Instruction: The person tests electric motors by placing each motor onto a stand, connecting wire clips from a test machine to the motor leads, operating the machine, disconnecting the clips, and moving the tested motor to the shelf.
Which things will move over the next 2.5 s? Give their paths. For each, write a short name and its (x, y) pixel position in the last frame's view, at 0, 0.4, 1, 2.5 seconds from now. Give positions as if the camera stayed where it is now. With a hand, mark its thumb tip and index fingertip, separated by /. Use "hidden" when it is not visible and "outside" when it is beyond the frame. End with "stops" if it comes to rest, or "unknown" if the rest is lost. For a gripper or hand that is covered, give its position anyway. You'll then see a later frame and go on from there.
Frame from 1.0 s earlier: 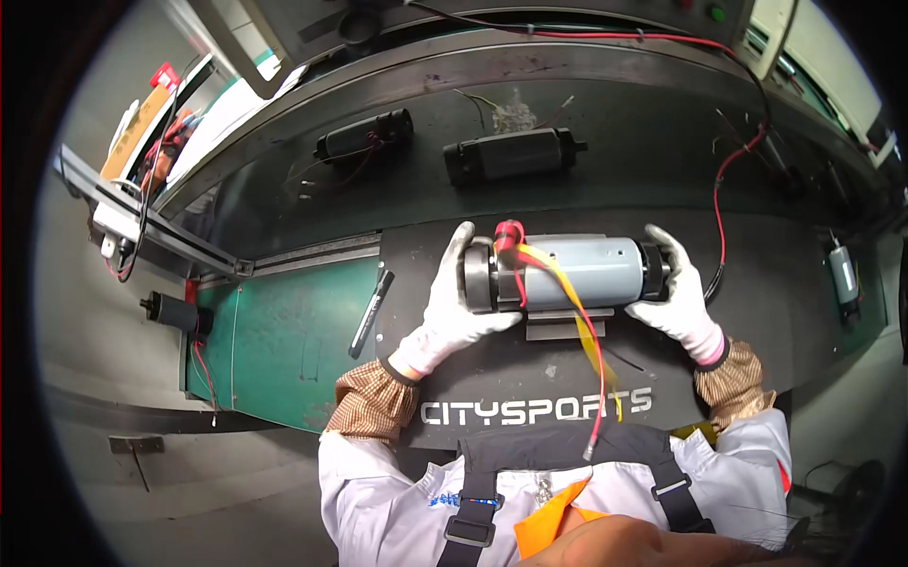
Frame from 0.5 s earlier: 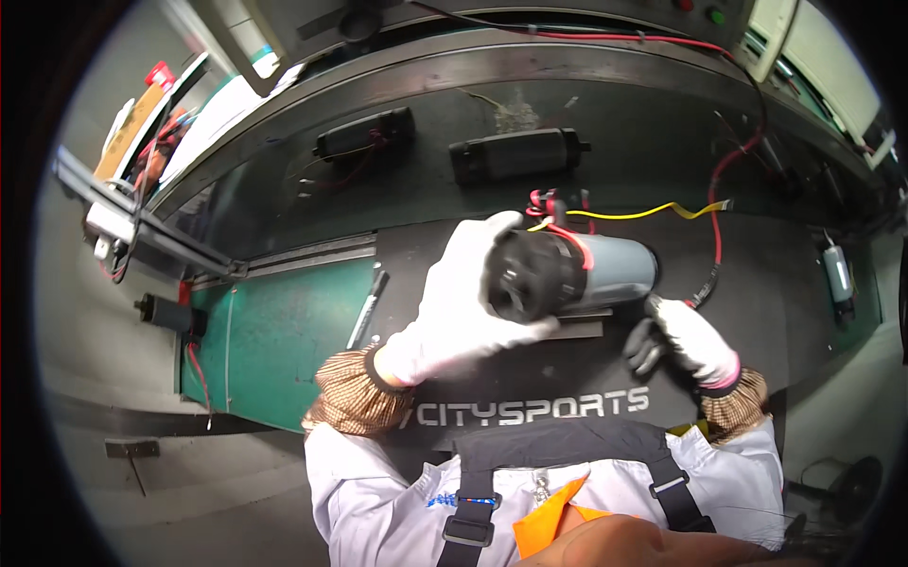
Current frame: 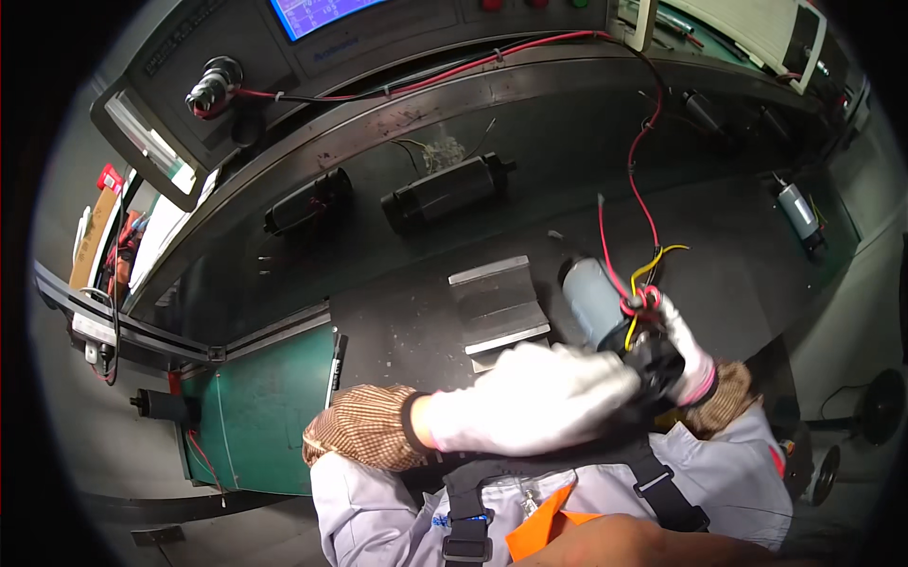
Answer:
grey cylindrical motor with wire leads: (616, 323) (593, 125) (600, 122) (600, 122)
grey cylindrical motor with wire leads: (445, 193) (445, 193) (478, 225) (486, 293)
red and black test cable with clips: (638, 196) (638, 196) (638, 196) (656, 249)
left hand: (587, 425)/(620, 369) (413, 224)/(375, 188) (443, 269)/(412, 216) (560, 348)/(569, 331)
right hand: (650, 286)/(619, 296) (593, 129)/(599, 135) (528, 224)/(535, 210) (650, 311)/(622, 320)

